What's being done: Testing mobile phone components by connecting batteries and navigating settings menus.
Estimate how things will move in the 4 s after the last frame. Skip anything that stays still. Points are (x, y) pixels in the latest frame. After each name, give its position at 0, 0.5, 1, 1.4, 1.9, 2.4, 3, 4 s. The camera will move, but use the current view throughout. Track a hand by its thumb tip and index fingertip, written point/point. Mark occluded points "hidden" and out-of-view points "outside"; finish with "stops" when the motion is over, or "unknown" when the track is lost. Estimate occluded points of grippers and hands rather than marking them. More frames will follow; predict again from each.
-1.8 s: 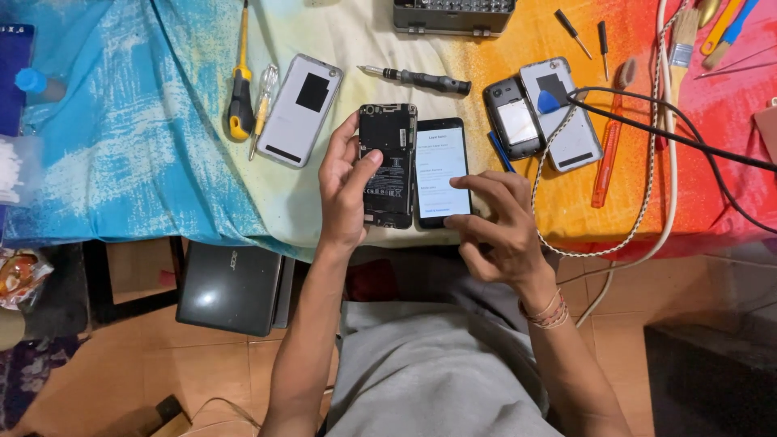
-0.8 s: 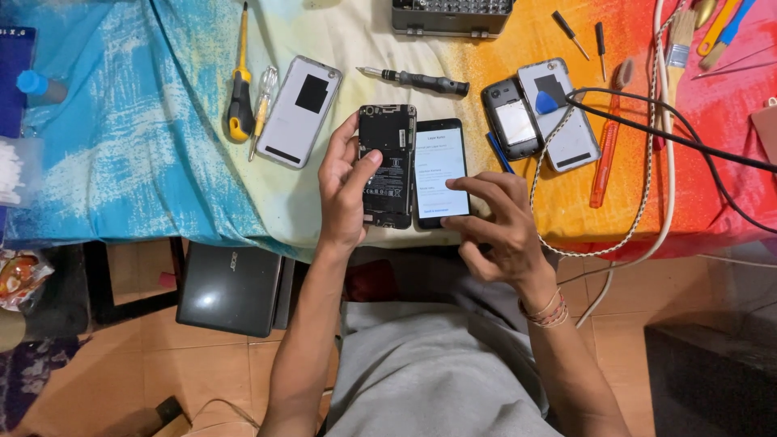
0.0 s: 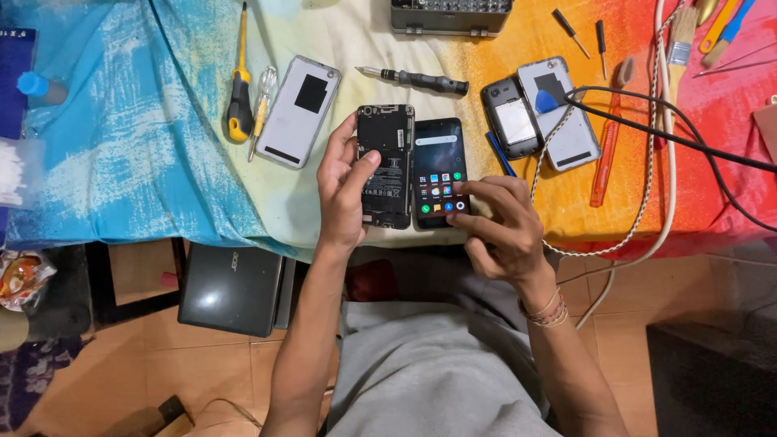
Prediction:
working black phone with white battery: (441, 174) (441, 174) (441, 174) (441, 174) (441, 174) (442, 172) (447, 167) (482, 175)
left hand: (372, 155)/(358, 112) (374, 155)/(359, 112) (373, 156)/(358, 113) (376, 156)/(360, 112) (375, 159)/(358, 113) (374, 156)/(358, 113) (368, 159)/(355, 114) (403, 176)/(397, 115)
right hand: (478, 227)/(451, 223) (473, 217)/(447, 197) (445, 188)/(470, 146) (433, 190)/(473, 143) (412, 188)/(466, 125) (415, 191)/(461, 135) (441, 178)/(476, 130) (531, 184)/(439, 151)

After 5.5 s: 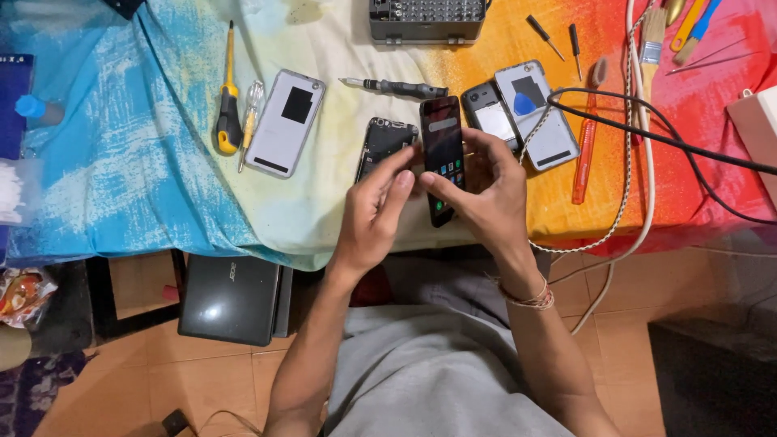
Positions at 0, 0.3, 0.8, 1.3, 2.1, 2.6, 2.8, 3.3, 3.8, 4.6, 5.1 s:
right hand: (421, 179)/(461, 131) (454, 163)/(463, 134) (465, 179)/(465, 133) (464, 168)/(472, 128) (478, 154)/(463, 139) (479, 145)/(457, 122) (487, 145)/(465, 119) (488, 153)/(463, 134) (462, 187)/(441, 180) (464, 182)/(440, 171) (479, 170)/(473, 133)

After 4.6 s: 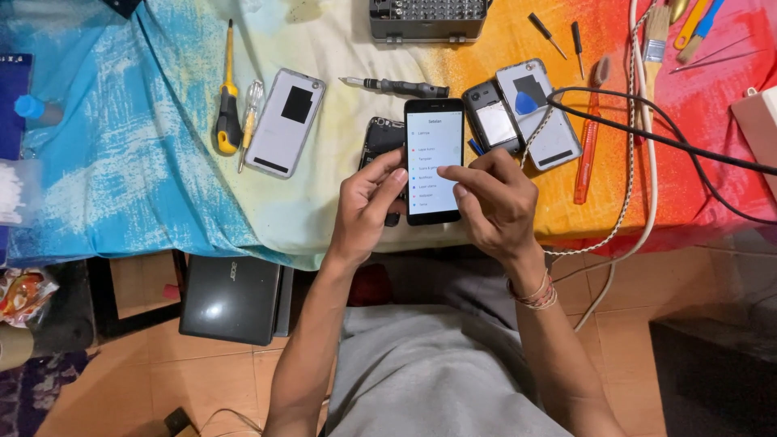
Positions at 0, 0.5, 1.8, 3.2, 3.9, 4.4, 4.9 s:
working black phone with white battery: (433, 161) (433, 161) (448, 172) (440, 173) stops
left hand: (403, 171)/(416, 147) (398, 171)/(410, 146) (400, 170)/(381, 142) stops
right hand: (465, 182)/(441, 170) (479, 170)/(474, 132) (423, 202)/(477, 146) (477, 194)/(452, 189) (491, 187)/(464, 181) (486, 188)/(459, 184) (433, 212)/(467, 155)

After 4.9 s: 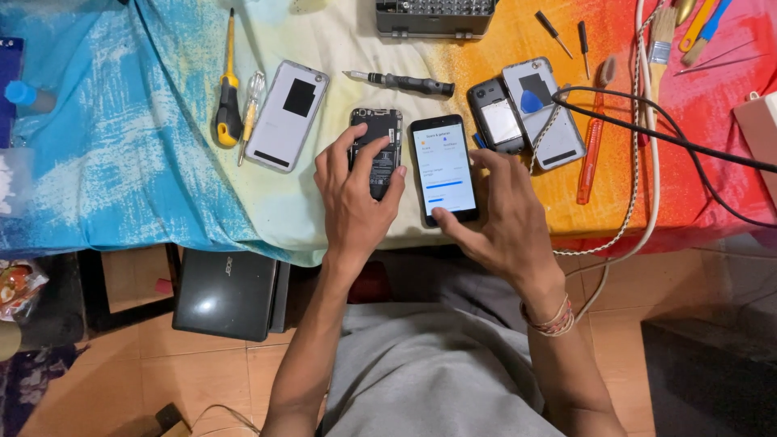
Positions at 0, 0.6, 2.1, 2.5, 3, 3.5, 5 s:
working black phone with white battery: (443, 171) (441, 165) (438, 162) (443, 160) (432, 163) (432, 149) (445, 146)
left hand: (400, 168)/(385, 140) (399, 169)/(386, 140) (463, 241)/(416, 94) (455, 229)/(438, 83) (462, 231)/(397, 92) (461, 221)/(394, 104) (473, 234)/(400, 96)
right hand: (436, 210)/(472, 152) (423, 197)/(477, 127) (454, 196)/(464, 143) (472, 172)/(486, 138) (471, 169)/(458, 142) (475, 159)/(456, 126) (468, 173)/(476, 116)

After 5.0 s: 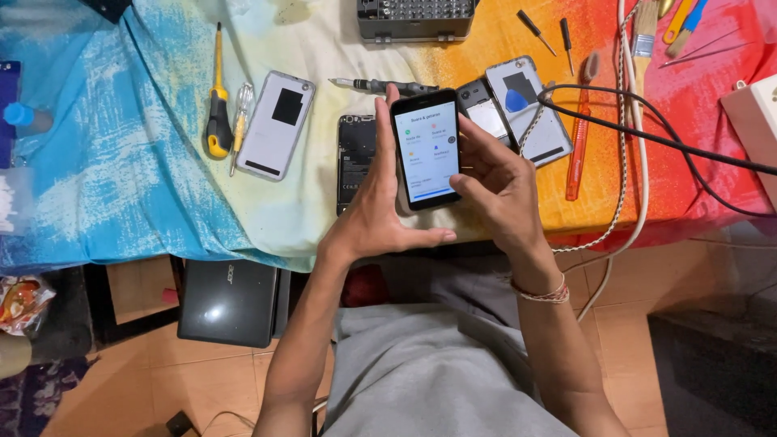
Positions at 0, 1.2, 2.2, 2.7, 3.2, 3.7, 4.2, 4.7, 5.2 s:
working black phone with white battery: (427, 149) (427, 160) (446, 155) (457, 153) (458, 154) (461, 151) (459, 160) (429, 157) (427, 146)
left hand: (459, 235)/(378, 103) (447, 234)/(386, 107) (447, 232)/(368, 105) (433, 204)/(369, 104) (422, 199)/(422, 191) (431, 207)/(427, 205) (441, 234)/(447, 205) (392, 199)/(397, 138) (399, 183)/(395, 137)
right hand: (453, 174)/(458, 118) (452, 197)/(449, 123) (472, 177)/(408, 143) (491, 147)/(414, 137) (502, 145)/(417, 139) (498, 162)/(422, 123) (485, 188)/(422, 129) (439, 177)/(462, 118) (455, 178)/(462, 117)

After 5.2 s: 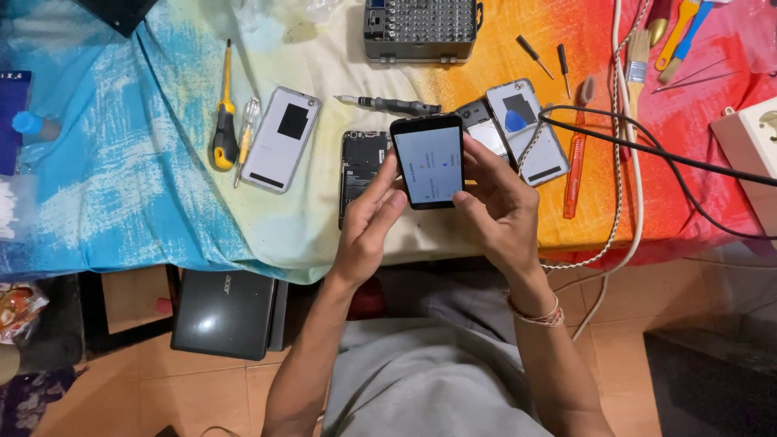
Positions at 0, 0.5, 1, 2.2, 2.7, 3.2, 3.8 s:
working black phone with white battery: (430, 161) (430, 164) (431, 163) (430, 172) (469, 155) (470, 157) (439, 157)
left hand: (402, 197)/(399, 153) (402, 198)/(402, 149) (404, 191)/(407, 157) (411, 196)/(401, 147) (415, 204)/(423, 157) (419, 203)/(428, 158) (405, 204)/(420, 182)
right hand: (457, 193)/(464, 134) (459, 189)/(466, 133) (452, 186)/(465, 134) (441, 206)/(448, 135) (504, 182)/(436, 152) (504, 180)/(434, 150) (436, 184)/(459, 117)

